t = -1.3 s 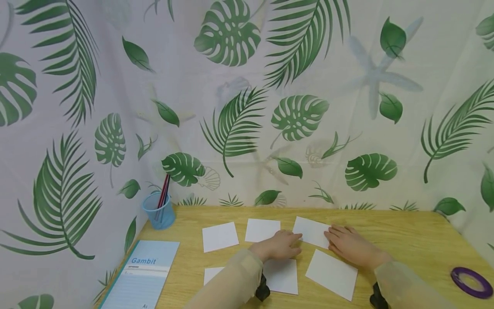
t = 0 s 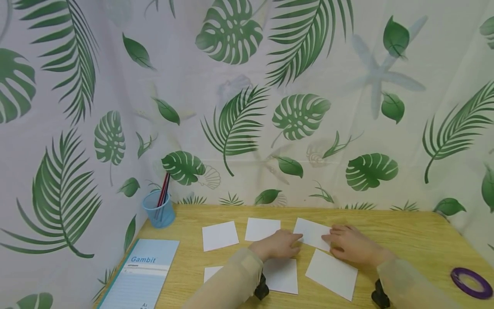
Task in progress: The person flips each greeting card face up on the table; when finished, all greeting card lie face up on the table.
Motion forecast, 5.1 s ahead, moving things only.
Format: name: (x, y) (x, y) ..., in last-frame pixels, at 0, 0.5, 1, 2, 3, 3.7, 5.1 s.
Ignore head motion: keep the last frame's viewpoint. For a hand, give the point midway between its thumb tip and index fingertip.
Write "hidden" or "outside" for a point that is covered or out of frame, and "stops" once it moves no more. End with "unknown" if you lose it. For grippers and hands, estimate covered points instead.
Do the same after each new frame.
greeting card with red flowers: (313, 233) (313, 233) (313, 233) (313, 233) (314, 227) (317, 221) (317, 227)
left hand: (305, 235) (304, 236) (306, 234) (305, 236) (305, 232) (304, 226) (302, 215)
right hand: (326, 236) (325, 237) (326, 236) (325, 238) (330, 227) (335, 225) (339, 219)

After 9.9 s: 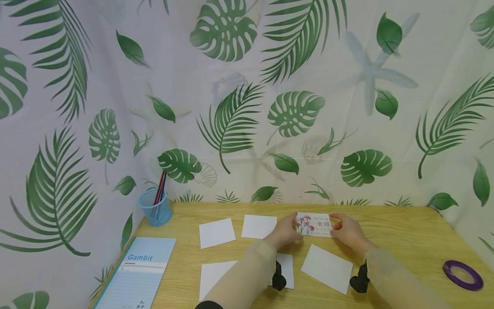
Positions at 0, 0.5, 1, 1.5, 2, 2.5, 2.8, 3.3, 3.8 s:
left hand: (303, 219) (304, 228) (312, 247) (317, 255) (316, 258) stops
right hand: (333, 219) (338, 227) (340, 241) (340, 259) (338, 269) (339, 271) (339, 273) (339, 274) (341, 277)

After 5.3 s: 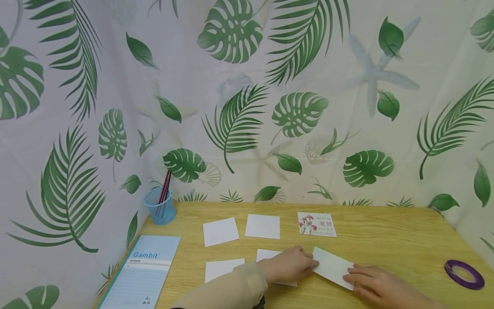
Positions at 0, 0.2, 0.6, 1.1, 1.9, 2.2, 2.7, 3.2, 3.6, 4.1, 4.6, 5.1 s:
greeting card with red calligraphy: (333, 268) (334, 268) (335, 265) (333, 261) (336, 258) (335, 256) (333, 254) (331, 252) (329, 252) stops
left hand: (317, 259) (318, 258) (320, 255) (317, 253) (316, 245) (314, 241) (313, 239) (311, 236) (309, 234) (310, 234) (309, 237) (309, 238)
right hand: (347, 275) (347, 275) (350, 268) (353, 262) (355, 249) (357, 247) (354, 241) (352, 238) (349, 237) (349, 238) (348, 240) (346, 242)

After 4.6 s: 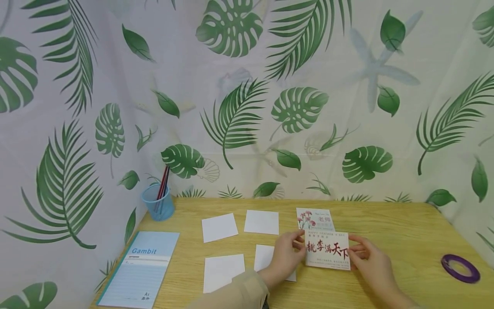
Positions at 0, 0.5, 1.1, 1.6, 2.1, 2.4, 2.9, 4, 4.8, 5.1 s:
left hand: (308, 233) (308, 234) (309, 233) (308, 233) (308, 234) (309, 233) (309, 235) (301, 232) (280, 229) (273, 226)
right hand: (347, 236) (344, 238) (342, 236) (340, 236) (340, 237) (340, 237) (340, 236) (338, 233) (323, 230) (315, 228)

